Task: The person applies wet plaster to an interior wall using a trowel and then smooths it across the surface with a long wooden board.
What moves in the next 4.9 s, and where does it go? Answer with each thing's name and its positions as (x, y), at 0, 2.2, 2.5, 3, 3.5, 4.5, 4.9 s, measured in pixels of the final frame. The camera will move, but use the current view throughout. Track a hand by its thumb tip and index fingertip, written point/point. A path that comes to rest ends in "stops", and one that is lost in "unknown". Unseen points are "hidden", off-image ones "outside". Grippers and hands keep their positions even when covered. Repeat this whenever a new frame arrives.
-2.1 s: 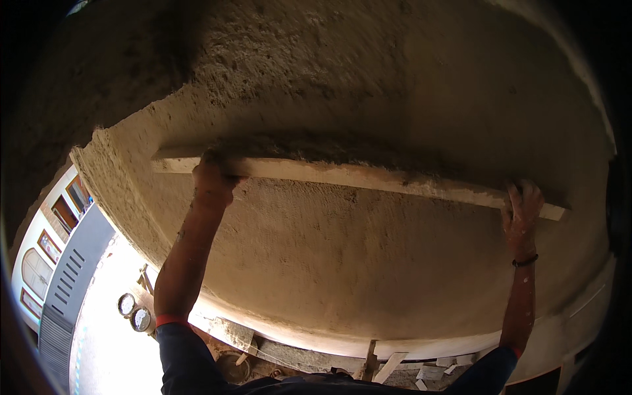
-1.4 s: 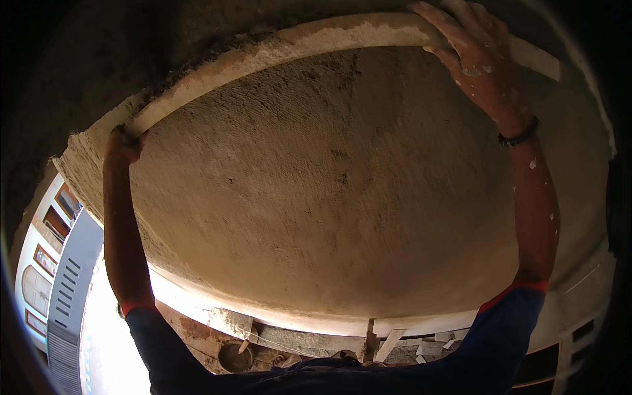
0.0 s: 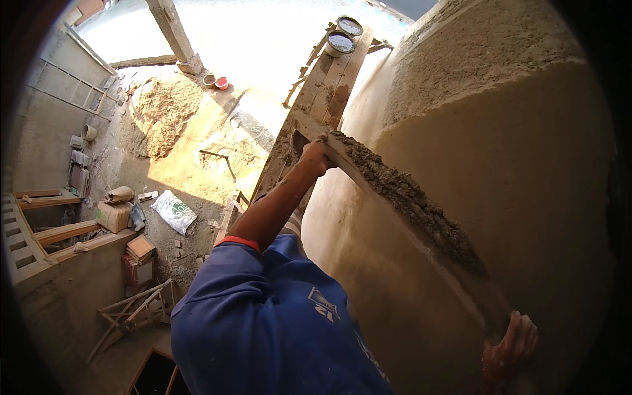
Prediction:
long wooden board: (405, 207) (445, 342) (467, 347) (501, 339) (527, 360) (549, 385) hidden
left hand: (323, 134)/(328, 139) (489, 274)/(487, 276) (511, 300)/(509, 293) (538, 338)/(539, 316) (559, 355)/(552, 338) unknown
right hand: (501, 334)/(519, 313) (385, 394)/outside outside outside outside unknown

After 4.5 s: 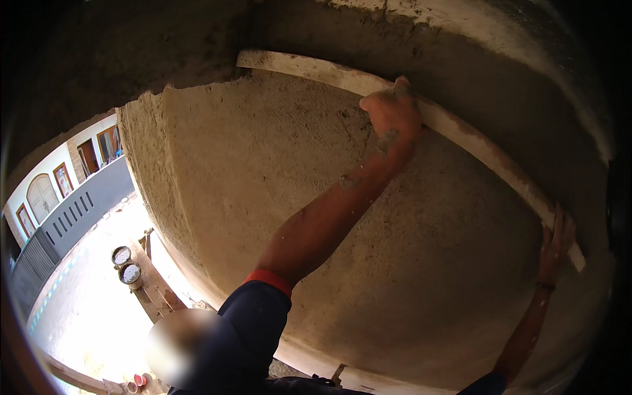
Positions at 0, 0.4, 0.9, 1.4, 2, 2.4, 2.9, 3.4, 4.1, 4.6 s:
long wooden board: (439, 120) (453, 97) (471, 79) (510, 89) (423, 226) (353, 293) (210, 336) (204, 306) (318, 323) (363, 299)
left hand: (403, 81)/(383, 99) (410, 54)/(390, 72) (418, 59)/(391, 37) (479, 69)/(461, 52) (391, 206)/(390, 214) (266, 278)/(279, 273) (176, 332)/(185, 318) (174, 371)/(180, 369) (254, 306)/(259, 307) (302, 280)/(304, 280)
right hand: (549, 224)/(559, 205) (557, 209)/(569, 190) (564, 191)/(575, 170) (578, 210)/(589, 194) (547, 298)/(556, 277) (499, 318)/(496, 291) (391, 299)/(322, 286) (167, 333)/(160, 325) (411, 349)/(411, 333) (456, 332)/(464, 313)

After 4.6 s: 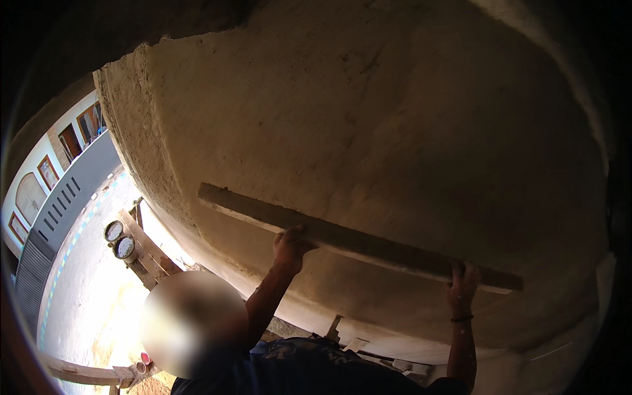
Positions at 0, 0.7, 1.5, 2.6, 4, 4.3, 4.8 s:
long wooden board: (360, 246) (347, 250) (293, 248) (256, 224) (300, 110) (308, 80) (288, 46)
left hand: (301, 228)/(303, 228) (295, 229)/(298, 229) (212, 217)/(216, 221) (189, 180)/(193, 186) (184, 110)/(195, 110) (187, 107)/(197, 107) (194, 82)/(205, 81)
right hand: (448, 282)/(456, 263) (429, 287)/(434, 271) (337, 277)/(340, 262) (303, 246)/(305, 246) (375, 90)/(381, 112) (393, 44)/(403, 66) (426, 24)/(437, 36)

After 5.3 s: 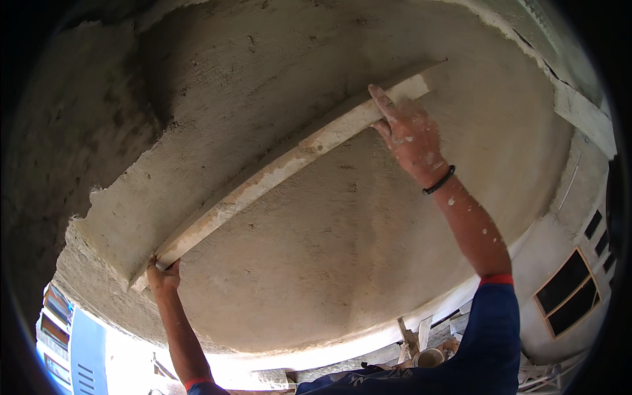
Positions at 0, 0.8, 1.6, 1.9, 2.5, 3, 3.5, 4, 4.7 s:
long wooden board: (272, 170) (271, 109) (369, 162) (377, 117) (383, 45) (383, 143) (369, 107) (386, 49) (403, 109)
left hand: (150, 252)/(158, 248) (141, 216)/(149, 215) (369, 149)/(352, 170) (382, 101)/(357, 122) (364, 20)/(335, 40) (397, 121)/(369, 137) (373, 74)/(345, 96) (379, 21)/(346, 33) (418, 88)/(387, 100)
right hand: (371, 135)/(374, 90) (407, 50)/(399, 22) (510, 159)/(513, 146) (510, 159)/(515, 148) (510, 136)/(515, 125) (504, 177)/(510, 166) (502, 167)/(508, 156) (508, 152)/(512, 140) (513, 171)/(519, 162)

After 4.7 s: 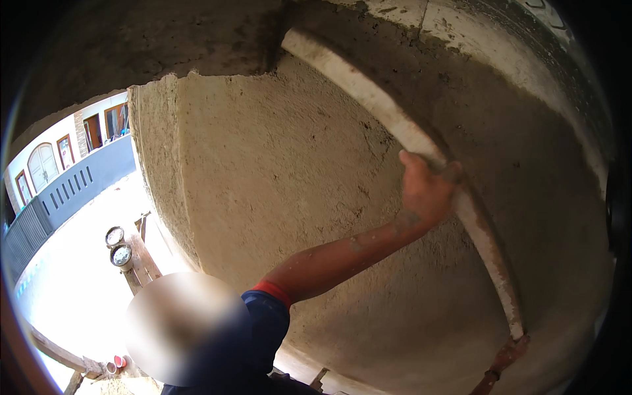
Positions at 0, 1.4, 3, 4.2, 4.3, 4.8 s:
long wooden board: (459, 193) (455, 142) (358, 313) (181, 261) (179, 251) (148, 223)
left hand: (456, 161)/(430, 159) (433, 103)/(404, 109) (291, 286)/(295, 282) (189, 298)/(176, 284) (193, 303)/(177, 290) (166, 279)/(146, 277)
right hand: (514, 339)/(526, 335) (543, 303)/(554, 295) (512, 363)/(527, 348) (169, 277)/(174, 268) (164, 276)/(168, 266) (127, 273)/(129, 262)

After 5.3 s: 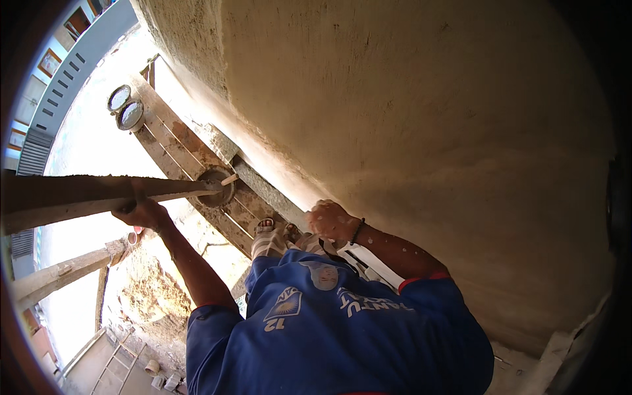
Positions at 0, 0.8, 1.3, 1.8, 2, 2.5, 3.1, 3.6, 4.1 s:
long wooden board: (114, 193) (133, 227) (149, 211) (142, 200) (136, 203) (135, 209) (131, 208) (113, 193) (113, 107)
metal trowel with wooden handle: (222, 184) (222, 184) (216, 183) (217, 181) (200, 171) (181, 187) (210, 201) (222, 177) (273, 187)
left hand: (136, 178)/(120, 192) (125, 239)/(113, 227) (123, 238)/(112, 219) (132, 213)/(122, 200) (143, 204)/(129, 197) (153, 192)/(136, 193) (120, 220)/(105, 216) (83, 206)/(79, 200) (122, 97)/(109, 104)
right hand: (315, 230)/(314, 226) (283, 207)/(278, 203) (233, 183)/(230, 177) (236, 191)/(236, 183) (228, 191)/(223, 182) (224, 210)/(203, 189) (230, 215)/(226, 206) (234, 189)/(236, 181) (288, 204)/(289, 195)

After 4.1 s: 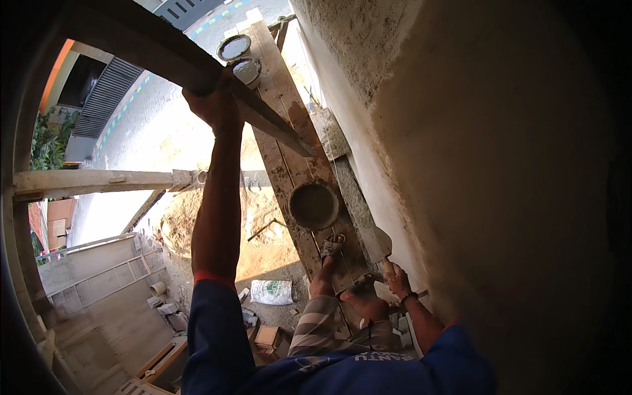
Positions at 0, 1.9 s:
metal trowel with wooden handle: (384, 255) (421, 349)
right hand: (386, 274)/(392, 264) (389, 376)/(386, 379)

